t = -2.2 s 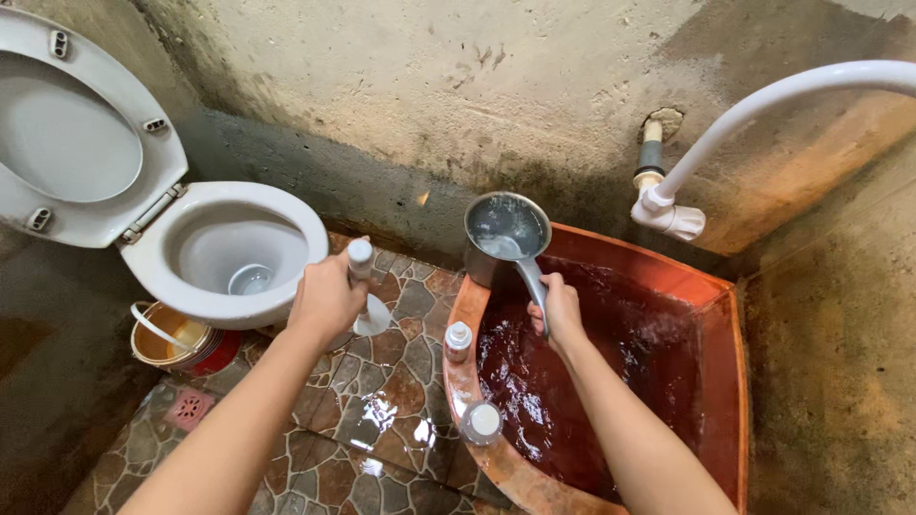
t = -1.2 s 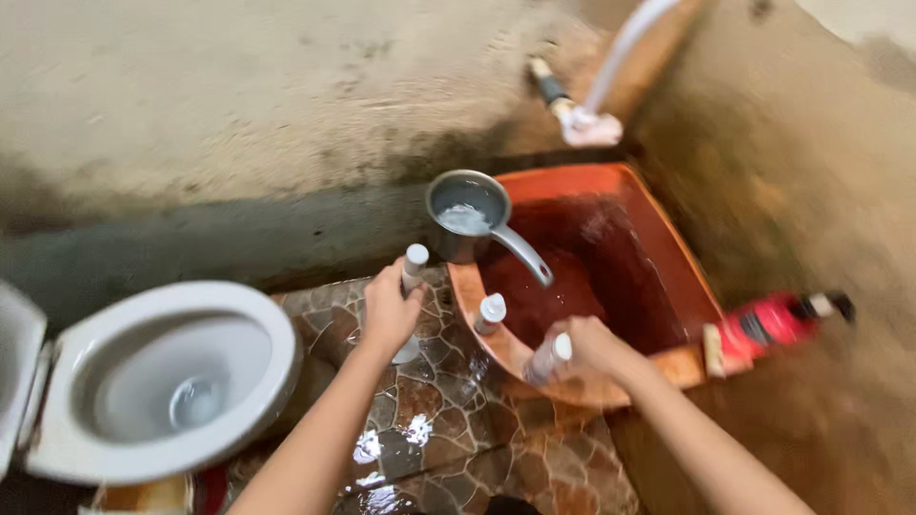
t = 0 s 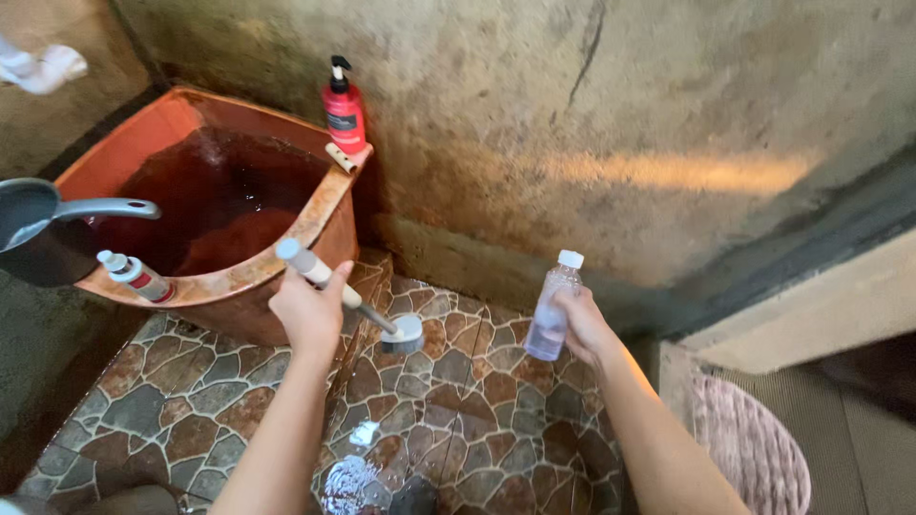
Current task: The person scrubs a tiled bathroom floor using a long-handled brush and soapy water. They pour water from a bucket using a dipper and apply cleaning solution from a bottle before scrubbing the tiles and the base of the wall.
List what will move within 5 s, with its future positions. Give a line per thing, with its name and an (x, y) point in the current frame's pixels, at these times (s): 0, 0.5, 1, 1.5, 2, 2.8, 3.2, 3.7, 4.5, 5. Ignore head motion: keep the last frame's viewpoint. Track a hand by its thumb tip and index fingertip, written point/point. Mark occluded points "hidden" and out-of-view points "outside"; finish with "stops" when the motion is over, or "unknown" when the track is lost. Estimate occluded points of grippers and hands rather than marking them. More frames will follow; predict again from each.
long-handled white scrub brush: (353, 299) (334, 300) (334, 300) (386, 344) (354, 415) (362, 412) (280, 395) (255, 385) (454, 321) (623, 389)
clear bottle with white cap: (552, 306) (507, 308) (605, 376) (596, 399) (586, 426) (661, 433) (432, 289) (309, 257) (321, 231) hidden
left hand: (346, 266)/(320, 276) (329, 275)/(313, 292) (329, 277)/(322, 296) (377, 316)/(360, 332) (341, 391)/(312, 406) (350, 384)/(327, 397) (249, 379)/(225, 398) (232, 367)/(230, 382) (474, 330)/(466, 307) (493, 351)/(496, 313)
right hand: (551, 297)/(548, 290) (509, 318)/(523, 305) (613, 377)/(623, 374) (724, 453)/(727, 445) (602, 422)/(599, 416) (662, 428)/(672, 436) (422, 307)/(433, 277) (311, 277)/(329, 242) (462, 321)/(461, 328) (630, 410)/(635, 413)

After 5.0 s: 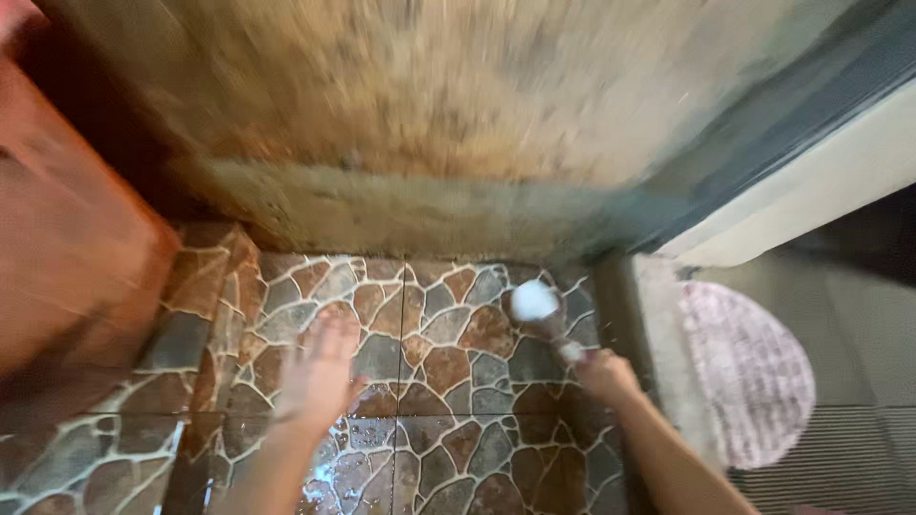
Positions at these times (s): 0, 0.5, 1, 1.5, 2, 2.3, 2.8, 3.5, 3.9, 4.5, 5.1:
long-handled white scrub brush: (564, 345) (530, 327) (440, 331) (304, 354) (404, 365) (434, 349) (449, 355) (339, 368) (372, 394) (420, 432) (532, 343)
left hand: (369, 376)/(354, 314) (283, 373)/(264, 337) (262, 375)/(244, 341) (242, 386)/(232, 346) (241, 387)/(226, 345) (250, 389)/(233, 346) (261, 392)/(242, 351) (242, 406)/(230, 362) (239, 406)/(225, 362) (255, 400)/(237, 361) (282, 389)/(265, 348)
right hand: (580, 368)/(587, 368) (550, 354)/(555, 353) (468, 366)/(466, 352) (344, 381)/(343, 369) (437, 397)/(441, 392) (479, 380)/(479, 367) (475, 385)/(477, 366) (367, 409)/(363, 379) (403, 446)/(406, 431) (475, 471)/(473, 458) (540, 377)/(542, 359)

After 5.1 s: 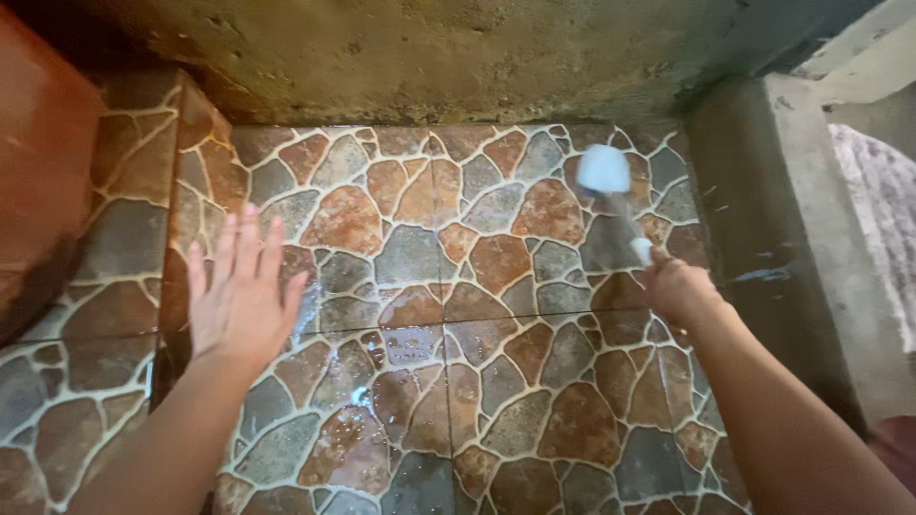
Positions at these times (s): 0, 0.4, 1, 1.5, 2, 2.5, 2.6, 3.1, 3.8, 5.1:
long-handled white scrub brush: (634, 237) (582, 267) (649, 331) (613, 340) (440, 270) (563, 342) (531, 391) (663, 433) (650, 361) (563, 499)
left hand: (303, 272)/(276, 214) (308, 273)/(269, 210) (307, 283)/(265, 220) (303, 304)/(260, 250) (265, 324)/(225, 271) (284, 338)/(248, 277) (303, 340)/(268, 276) (382, 300)/(355, 234) (377, 292)/(358, 222) (452, 451)/(418, 382)
right hand: (641, 282)/(645, 259) (605, 313)/(606, 282) (636, 401)/(644, 375) (579, 411)/(585, 390) (449, 317)/(452, 293) (561, 431)/(582, 405) (589, 455)/(602, 447) (694, 477)/(700, 475) (696, 427)/(694, 388) outside

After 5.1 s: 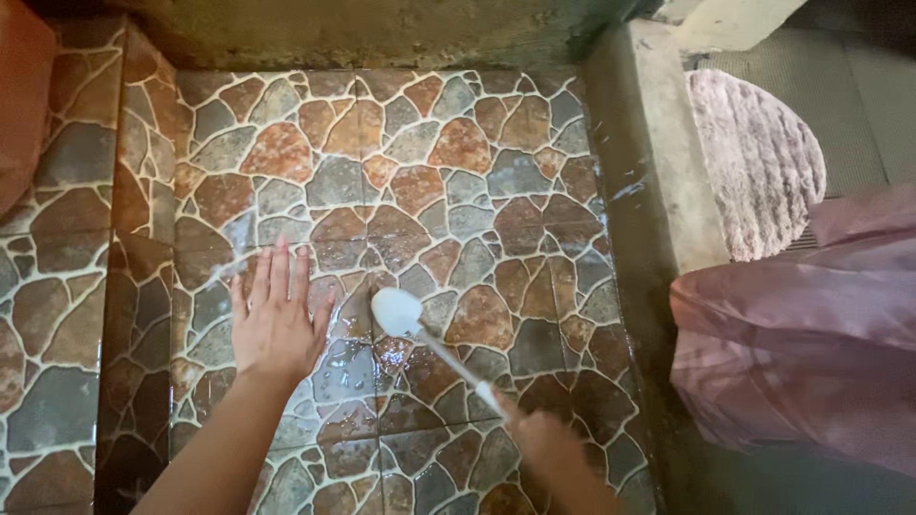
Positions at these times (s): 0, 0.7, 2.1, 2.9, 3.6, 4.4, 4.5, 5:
long-handled white scrub brush: (472, 381) (365, 276) (464, 240) (518, 308) (502, 336) (395, 292) (329, 306) (247, 183)
left hand: (329, 295)/(300, 245) (195, 304)/(154, 266) (204, 260)/(168, 216) (212, 250)/(180, 203) (201, 304)/(166, 253) (162, 276)/(121, 228) (152, 264)/(108, 217) (96, 201)/(53, 153)
right hand: (521, 422)/(527, 424) (384, 316)/(399, 318) (487, 270)/(493, 249) (520, 365)/(533, 361) (502, 388)/(506, 384) (410, 325)/(426, 331) (347, 318)/(373, 328) (295, 220)/(295, 209)

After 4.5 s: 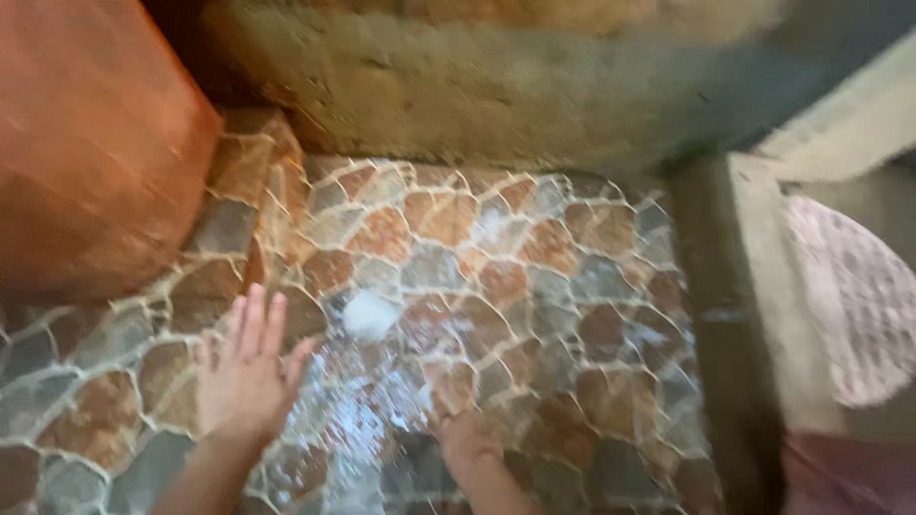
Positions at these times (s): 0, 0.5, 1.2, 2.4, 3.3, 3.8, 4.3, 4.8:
long-handled white scrub brush: (425, 386) (365, 253) (579, 289) (673, 326) (674, 351) (662, 453) (618, 338) (582, 301)
left hand: (309, 343)/(277, 291) (266, 272)/(239, 225) (364, 252)/(350, 200) (436, 277)/(410, 230) (456, 331)/(427, 280) (454, 336)/(424, 282) (388, 332)/(356, 272) (252, 368)/(187, 314)
right hand: (444, 403)/(465, 416) (405, 294)/(404, 282) (626, 340)/(622, 319) (699, 382)/(690, 367) (692, 395)/(698, 380) (714, 513)/(706, 473) (652, 359)/(655, 350) (631, 314)/(632, 294)

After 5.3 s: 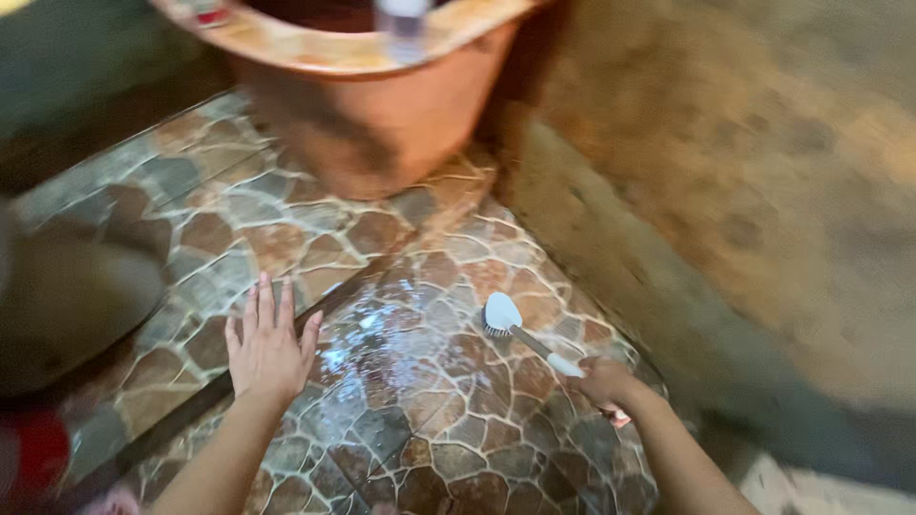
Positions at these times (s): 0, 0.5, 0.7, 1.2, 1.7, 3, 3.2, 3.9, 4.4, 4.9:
long-handled white scrub brush: (550, 356) (450, 352) (460, 344) (385, 430) (458, 349) (419, 397) (467, 330) (532, 226) (634, 263) (708, 353)
left hand: (316, 319)/(282, 280) (138, 473)/(77, 452) (129, 511)/(62, 500) outside outside outside outside (463, 259)/(434, 221) (529, 225)/(517, 189) (536, 211)/(530, 173)
right hand: (563, 382)/(582, 373) (477, 363)/(474, 351) (486, 354)/(481, 344) (413, 436)/(413, 431) (494, 352)/(478, 344) (450, 394)/(446, 377) (496, 343)/(510, 338) (539, 258)/(544, 268) (635, 297)/(635, 313) (692, 362)/(691, 378)

